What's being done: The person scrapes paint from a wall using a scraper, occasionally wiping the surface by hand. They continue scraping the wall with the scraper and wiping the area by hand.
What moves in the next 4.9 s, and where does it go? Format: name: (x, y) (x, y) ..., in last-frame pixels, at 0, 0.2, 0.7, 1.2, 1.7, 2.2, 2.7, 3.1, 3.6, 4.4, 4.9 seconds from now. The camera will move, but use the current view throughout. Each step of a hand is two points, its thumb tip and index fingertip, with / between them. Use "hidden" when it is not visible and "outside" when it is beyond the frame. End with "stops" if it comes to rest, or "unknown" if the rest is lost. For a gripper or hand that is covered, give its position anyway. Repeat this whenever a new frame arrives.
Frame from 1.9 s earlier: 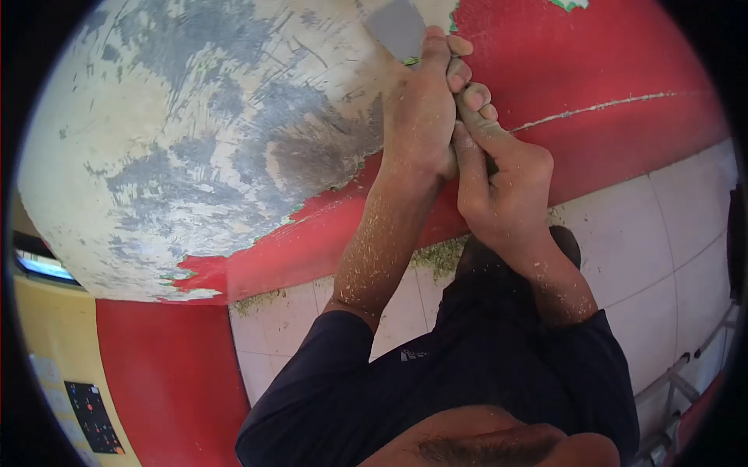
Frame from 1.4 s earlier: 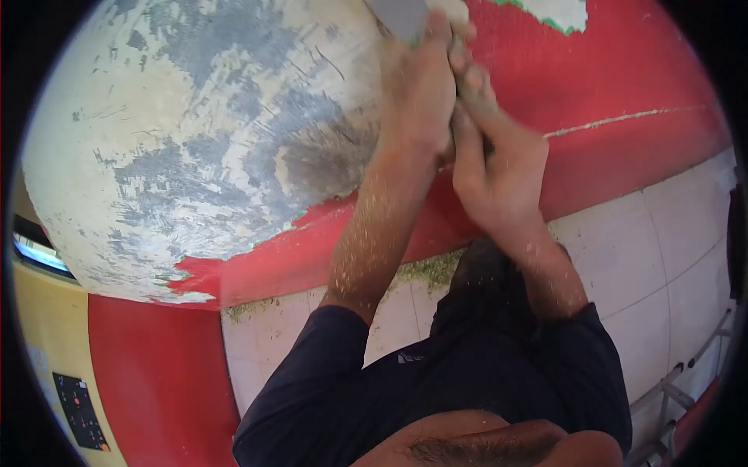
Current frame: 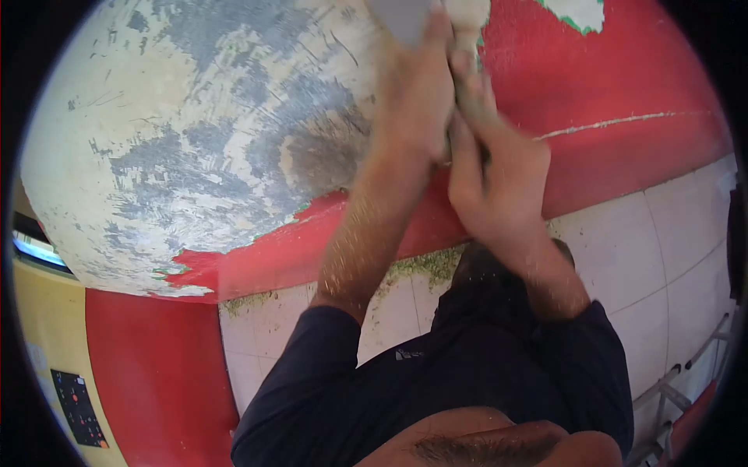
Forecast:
metal paint scraper with pale handle: (411, 26) (413, 24) (618, 98) (642, 169) (610, 198) (527, 24) outside (491, 12) outside outside outside
left hand: (430, 12)/(458, 42) (434, 9)/(465, 32) (457, 14)/outside (498, 149)/(533, 133) (548, 50)/(533, 18) (512, 19)/(569, 38) outside/(540, 25) (506, 11)/(541, 41) outside/(545, 33) (489, 3)/(522, 33) outside/(529, 30)
right hand: (460, 123)/(452, 92) (467, 116)/(458, 88) (635, 134)/(610, 77) (647, 199)/(634, 169) (617, 207)/(604, 194) (556, 115)/(558, 69) (537, 83)/(532, 42) (536, 96)/(526, 59) (540, 86)/(531, 59) (531, 104)/(520, 70) (536, 95)/(525, 68)

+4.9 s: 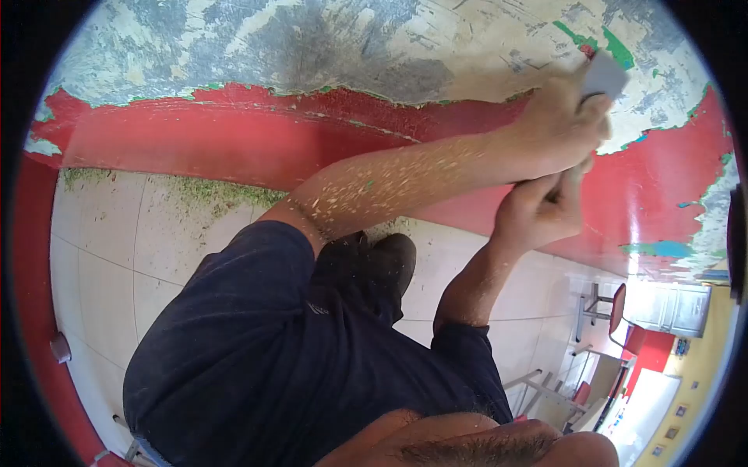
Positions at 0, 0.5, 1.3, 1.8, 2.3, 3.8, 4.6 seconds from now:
metal paint scraper with pale handle: (600, 84) (579, 91) (570, 92) (565, 93) (586, 77) (580, 98) (584, 69)
left hand: (605, 103)/(594, 138) (585, 110)/(578, 144) (578, 99)/(577, 128) (572, 91)/(564, 120) (594, 78)/(584, 105) (580, 109)/(573, 138) (590, 71)/(586, 102)
right hand: (547, 164)/(554, 140) (540, 170)/(548, 145) (531, 166)/(530, 159) (532, 168)/(533, 154) (545, 156)/(542, 143) (546, 169)/(551, 152) (534, 156)/(536, 142)

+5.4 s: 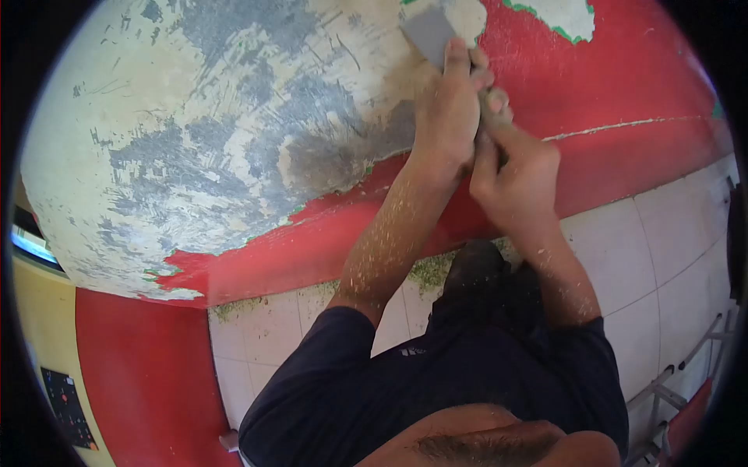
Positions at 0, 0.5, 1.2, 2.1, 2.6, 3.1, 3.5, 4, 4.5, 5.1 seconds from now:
metal paint scraper with pale handle: (436, 44) (453, 23) (649, 89) (501, 48) (490, 17) (486, 21) (486, 13) (481, 1) (487, 9) (483, 10)
left hand: (455, 38)/(479, 65) (467, 19)/(501, 52) outside (443, 6)/(506, 6) outside/(535, 14) (495, 16)/(534, 44) (497, 5)/(530, 29) outside/(529, 12) outside/(533, 22) outside/(525, 14)
right hand: (485, 121)/(477, 106) (494, 123)/(493, 118) (654, 111)/(648, 73) (530, 102)/(522, 63) (543, 88)/(533, 70) (534, 107)/(524, 90) (529, 102)/(522, 90) (527, 82)/(521, 67) (533, 88)/(521, 75) (531, 90)/(520, 86)

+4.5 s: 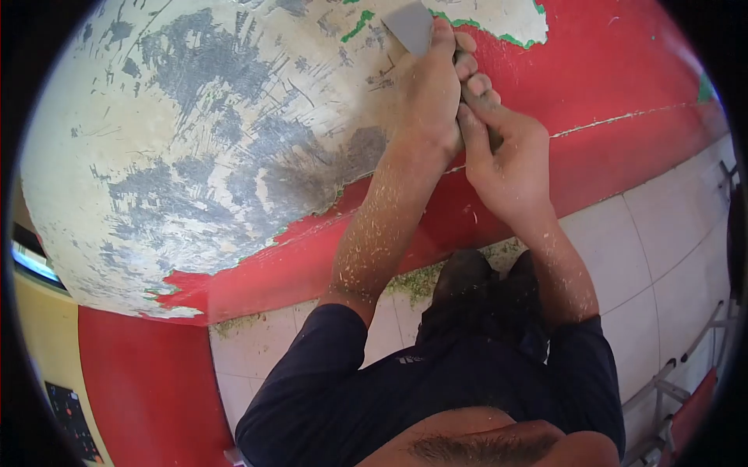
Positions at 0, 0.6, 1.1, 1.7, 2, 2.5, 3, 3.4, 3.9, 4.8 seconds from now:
metal paint scraper with pale handle: (416, 34) (411, 36) (390, 17) outside (406, 9) outside outside (390, 37) (373, 21) (384, 36)
left hand: (432, 11)/(465, 37) (420, 10)/(455, 31) (412, 5)/(441, 40) outside/(448, 7) outside/(467, 22) outside outside (412, 25)/(450, 49) (391, 6)/(440, 21) (389, 28)/(432, 38)
right hand: (465, 107)/(456, 94) (463, 109)/(455, 106) (454, 105)/(439, 81) (452, 85)/(443, 67) (463, 90)/(449, 72) (472, 47)/(456, 62) (491, 56)/(481, 62) (450, 119)/(439, 99) (438, 105)/(428, 97) (447, 129)/(439, 100)

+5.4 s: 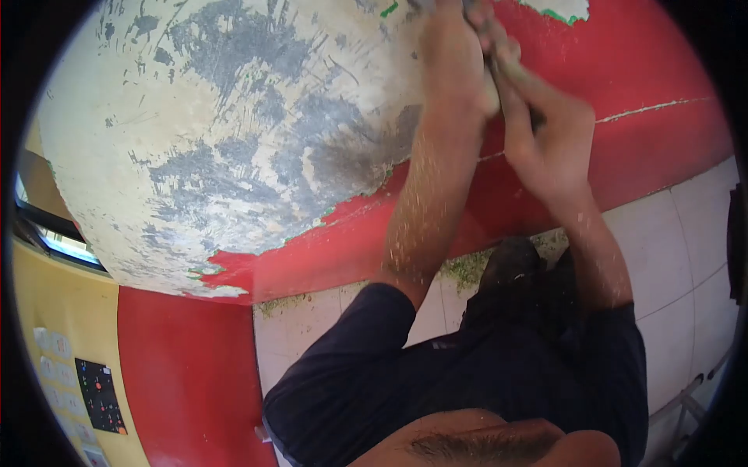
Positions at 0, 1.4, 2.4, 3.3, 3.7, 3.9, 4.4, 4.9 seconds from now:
metal paint scraper with pale handle: (425, 5) (413, 24) (393, 36) (431, 7) (474, 21) (434, 9) (418, 4) outside
left hand: outside (421, 7)/(457, 17) (390, 11)/(433, 26) outside/(485, 13) outside outside/(489, 34) outside/(468, 12) outside/(468, 7)
right hand: (508, 93)/(496, 67) (498, 119)/(479, 88) (471, 111)/(454, 83) (506, 84)/(488, 64) (488, 34)/(468, 18) (509, 89)/(492, 71) (500, 71)/(495, 80) (492, 61)/(481, 55)

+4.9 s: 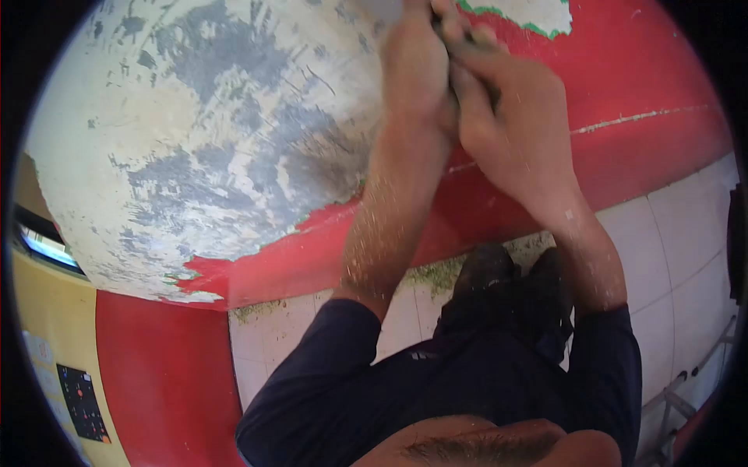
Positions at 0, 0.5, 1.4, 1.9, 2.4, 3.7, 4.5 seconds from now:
metal paint scraper with pale handle: (389, 11) (397, 28) outside outside outside (623, 214) (577, 298)
left hand: outside/(448, 21) (418, 13)/(448, 36) outside outside outside (446, 135)/(434, 103) (492, 211)/(512, 195)
right hand: (467, 76)/(457, 70) (459, 98)/(451, 91) (475, 74)/(453, 61) (451, 56)/(428, 46) (433, 30)/(421, 40) (619, 233)/(625, 214) (578, 308)/(582, 289)

